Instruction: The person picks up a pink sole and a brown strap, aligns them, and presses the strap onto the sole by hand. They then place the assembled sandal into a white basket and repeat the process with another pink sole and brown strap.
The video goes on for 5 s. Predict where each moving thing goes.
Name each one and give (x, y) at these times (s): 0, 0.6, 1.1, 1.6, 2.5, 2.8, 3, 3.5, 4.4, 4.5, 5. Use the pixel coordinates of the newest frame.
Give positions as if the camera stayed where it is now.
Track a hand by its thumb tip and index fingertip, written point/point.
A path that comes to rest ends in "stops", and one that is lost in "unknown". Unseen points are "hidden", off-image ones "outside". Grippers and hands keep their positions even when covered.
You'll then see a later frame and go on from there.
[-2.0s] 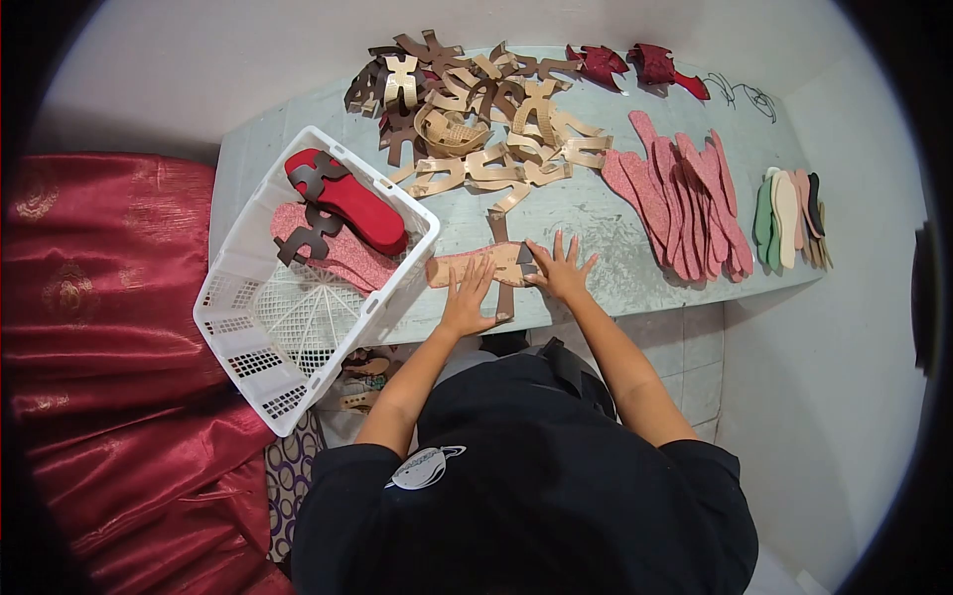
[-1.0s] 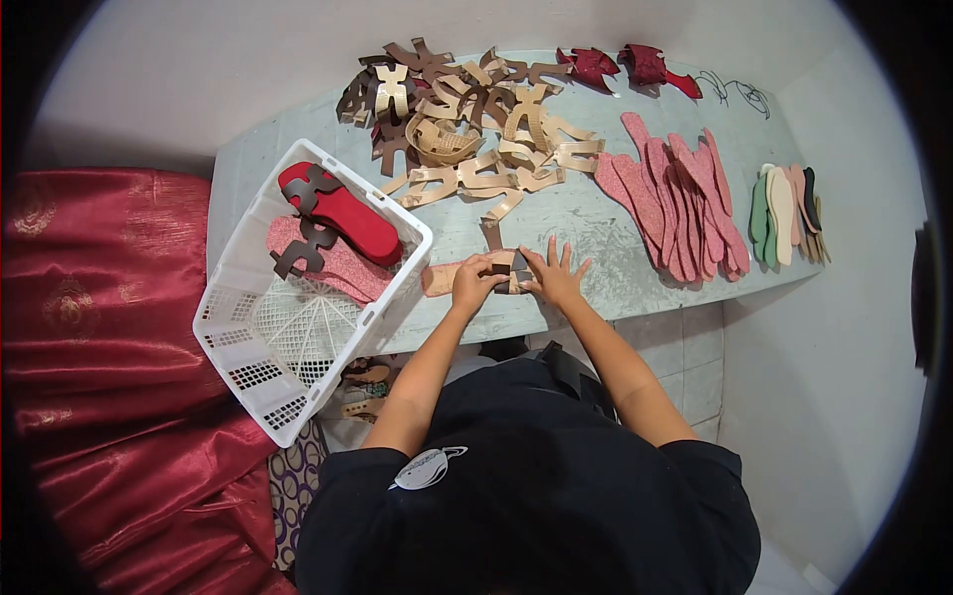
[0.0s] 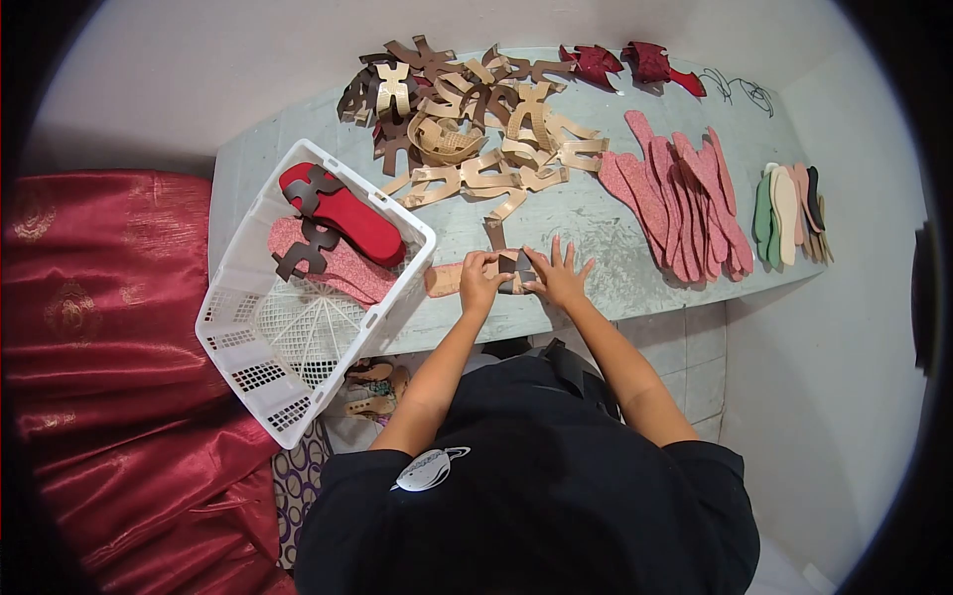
left hand: (511, 277)/(496, 260) (510, 280)/(509, 262) (510, 280)/(506, 264) (508, 279)/(504, 264) (509, 286)/(510, 264) (509, 285)/(504, 256) (510, 280)/(482, 233) (511, 284)/(497, 238) (511, 283)/(506, 252) (510, 282)/(505, 253) (510, 282)/(505, 264)

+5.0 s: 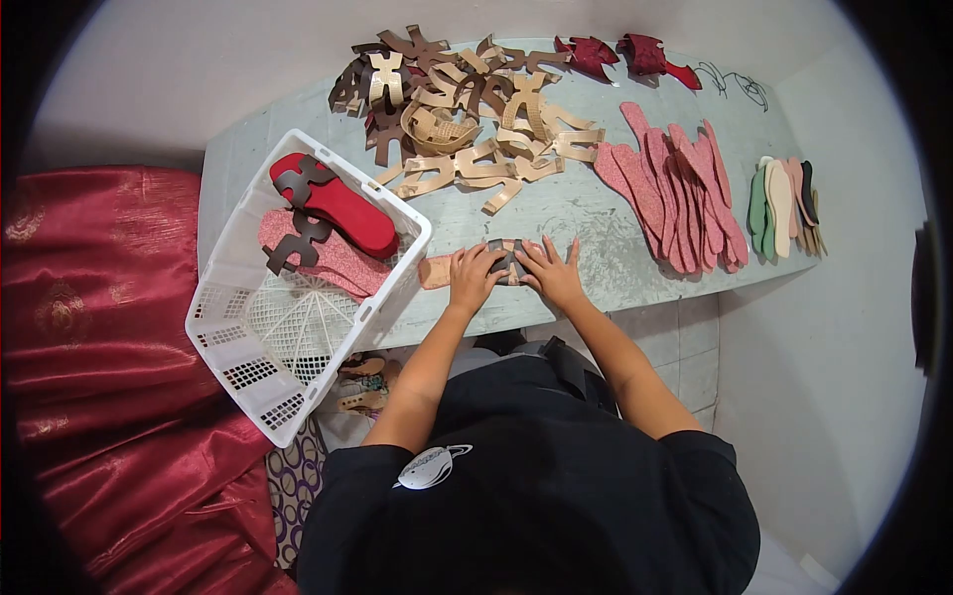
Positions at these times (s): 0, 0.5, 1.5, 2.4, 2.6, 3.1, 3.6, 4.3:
pink sole with tan underside: (475, 266) (475, 266) (475, 266) (477, 257) (479, 258) (502, 259) (453, 288) (387, 329)
brown H-shaped strap: (508, 262) (508, 261) (510, 259) (515, 247) (516, 247) (529, 248) (457, 261) (362, 310)
left hand: (506, 273)/(501, 255) (507, 277)/(508, 262) (508, 288)/(515, 264) (511, 267)/(523, 251) (512, 266)/(525, 251) (514, 246)/(516, 236) (448, 263)/(446, 245) (373, 300)/(364, 285)
right hand: (523, 280)/(518, 252) (523, 279)/(518, 252) (523, 282)/(520, 252) (533, 250)/(522, 245) (531, 250)/(522, 245) (553, 246)/(543, 241) (491, 237)/(490, 201) (390, 265)/(388, 234)

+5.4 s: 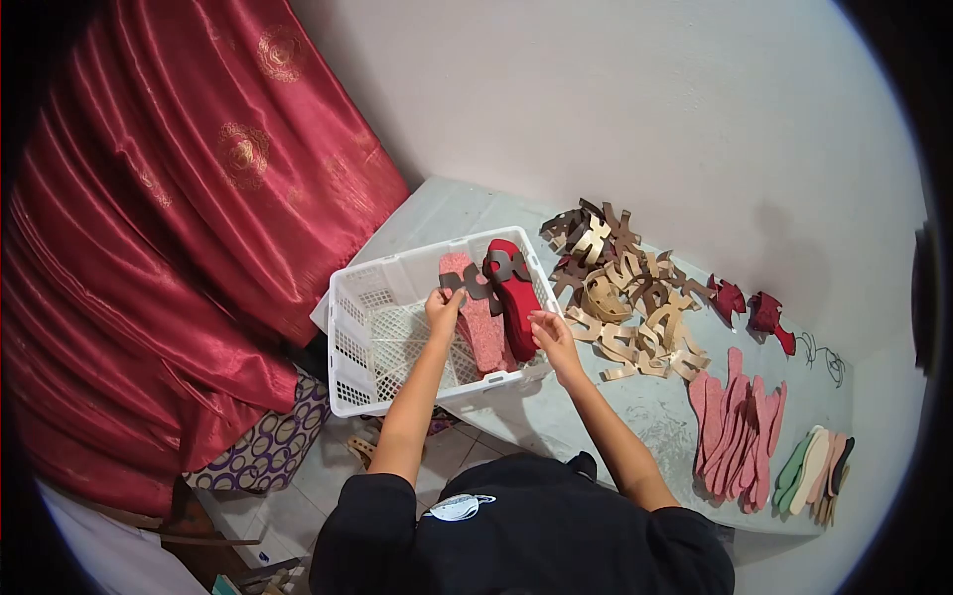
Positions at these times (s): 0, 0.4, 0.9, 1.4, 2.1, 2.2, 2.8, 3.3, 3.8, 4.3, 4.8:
pink sole with tan underside: (756, 431) (756, 431) (756, 431) (756, 431) (756, 431) (756, 431) (756, 431) (756, 431) (758, 431) (758, 427) (678, 389)
left hand: (461, 289)/(456, 287) (472, 301)/(465, 299) (473, 304)/(465, 299) (477, 305)/(469, 307) (477, 309)/(450, 291) (480, 308)/(450, 290) (588, 305)/(576, 267) (698, 421)/(717, 390) (720, 417)/(713, 417) (701, 392)/(698, 400) (680, 369)/(684, 371)
right hand: (534, 326)/(533, 313) (531, 329)/(532, 316) (529, 334)/(529, 318) (526, 342)/(526, 321) (522, 349)/(523, 324) (521, 350)/(521, 325) (610, 335)/(616, 319) (721, 444)/(728, 435) (760, 433)/(760, 426) (760, 418)/(753, 412) (659, 423)/(679, 412)

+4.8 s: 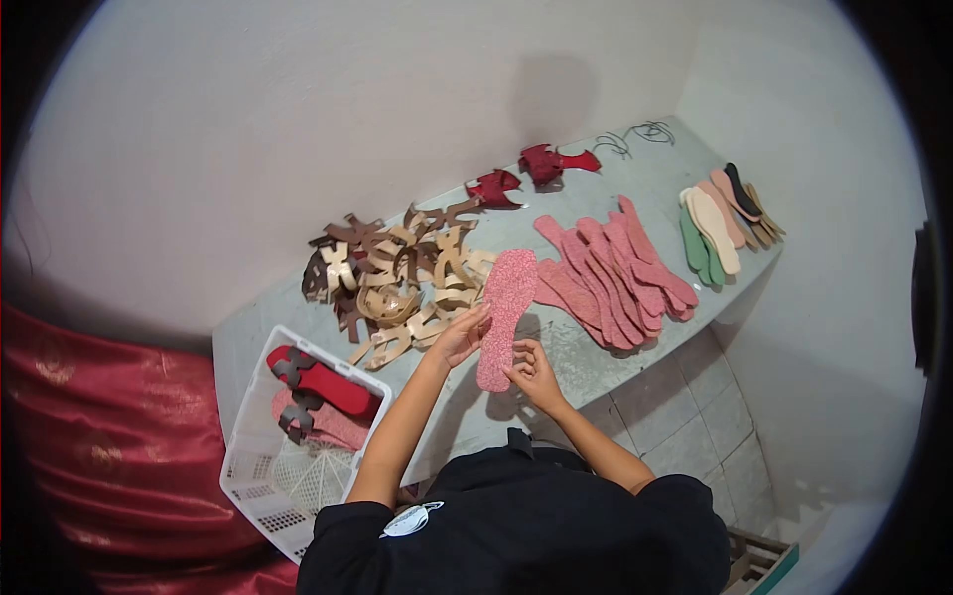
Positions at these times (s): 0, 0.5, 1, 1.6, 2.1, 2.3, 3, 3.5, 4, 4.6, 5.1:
pink sole with tan underside: (505, 317) (427, 326) (392, 324) (393, 324) (392, 321) (394, 320) (434, 373) (423, 394) (402, 372) (397, 380) (403, 382)
brown H-shaped strap: hidden (415, 258) (415, 258) (415, 252) (403, 239) (393, 234) (426, 313) (421, 334) (380, 330) (378, 342) (382, 351)
left hand: (480, 311)/(489, 304) (421, 340)/(419, 321) (376, 332)/(377, 317) (378, 330)/(381, 316) (376, 328)/(380, 314) (377, 327)/(379, 312) (422, 359)/(430, 344) (406, 380)/(417, 361) (383, 381)/(384, 355) (383, 390)/(382, 364) (387, 391)/(389, 368)
right hand: (505, 371)/(516, 343) (452, 373)/(449, 352) (438, 286)/(428, 273) (440, 246)/(437, 246) (422, 222)/(416, 223) (417, 220)/(411, 218) (387, 276)/(385, 266) (394, 306)/(390, 299) (439, 322)/(440, 282) (426, 348)/(424, 306) (431, 355)/(419, 329)

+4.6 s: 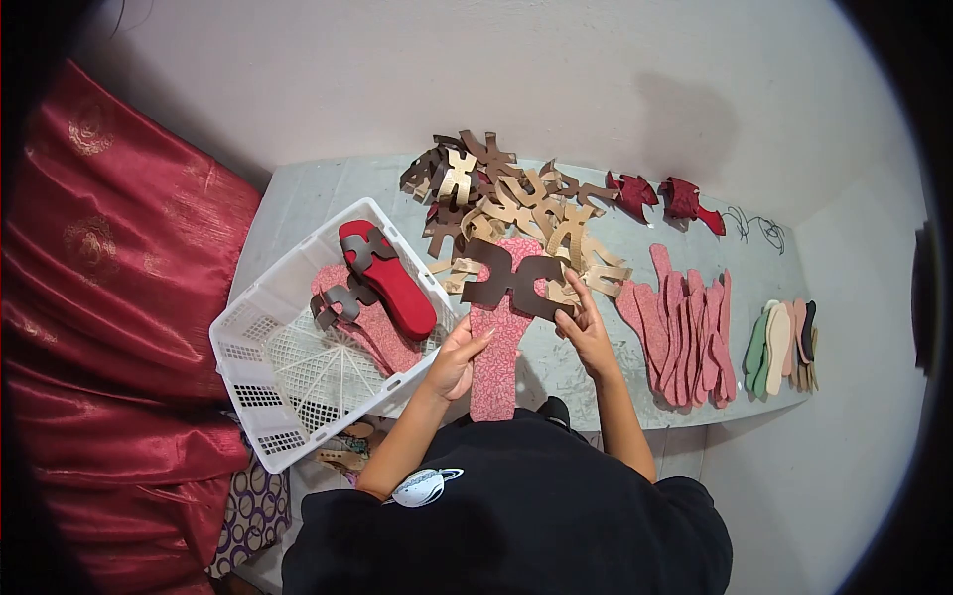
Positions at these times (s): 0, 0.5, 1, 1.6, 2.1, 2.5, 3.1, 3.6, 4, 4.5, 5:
pink sole with tan underside: (499, 327) (505, 332) (503, 335) (501, 334) (500, 337) (505, 352) (517, 368) (521, 363) (513, 354) (493, 375) (493, 376)
brown H-shaped strap: (514, 283) (514, 294) (509, 299) (507, 302) (506, 304) (513, 321) (527, 334) (532, 333) (536, 358) (516, 370) (515, 376)
left hand: (490, 333)/(497, 305) (494, 337)/(505, 313) (487, 338)/(498, 320) (485, 330)/(494, 317) (491, 323)/(498, 312) (497, 345)/(499, 329) (506, 356)/(510, 346) (519, 352)/(523, 346) (525, 366)/(530, 354) (504, 387)/(513, 374) (493, 399)/(511, 378)
right hand: (557, 315)/(569, 272) (557, 325)/(554, 292) (559, 328)/(555, 298) (557, 338)/(558, 316) (556, 340)/(561, 319) (562, 353)/(566, 333) unknown

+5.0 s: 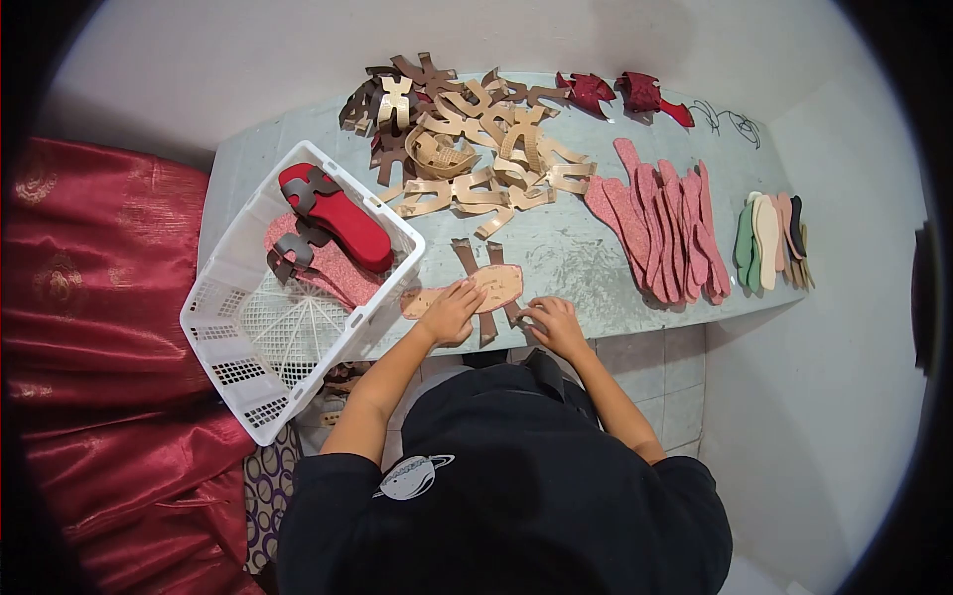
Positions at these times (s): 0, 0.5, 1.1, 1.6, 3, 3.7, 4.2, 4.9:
left hand: (469, 319)/(483, 293) (481, 313)/(492, 289) (480, 314)/(494, 294) (479, 314)/(492, 293) (481, 309)/(495, 285) (480, 311)/(498, 289) (485, 315)/(496, 289) (488, 316)/(497, 289)
right hand: (532, 330)/(525, 314) (527, 323)/(519, 315) (518, 314)/(512, 308) (505, 294)/(504, 288) (502, 301)/(541, 254) (505, 303)/(547, 243) (499, 258)/(496, 238) (499, 271)/(502, 269)

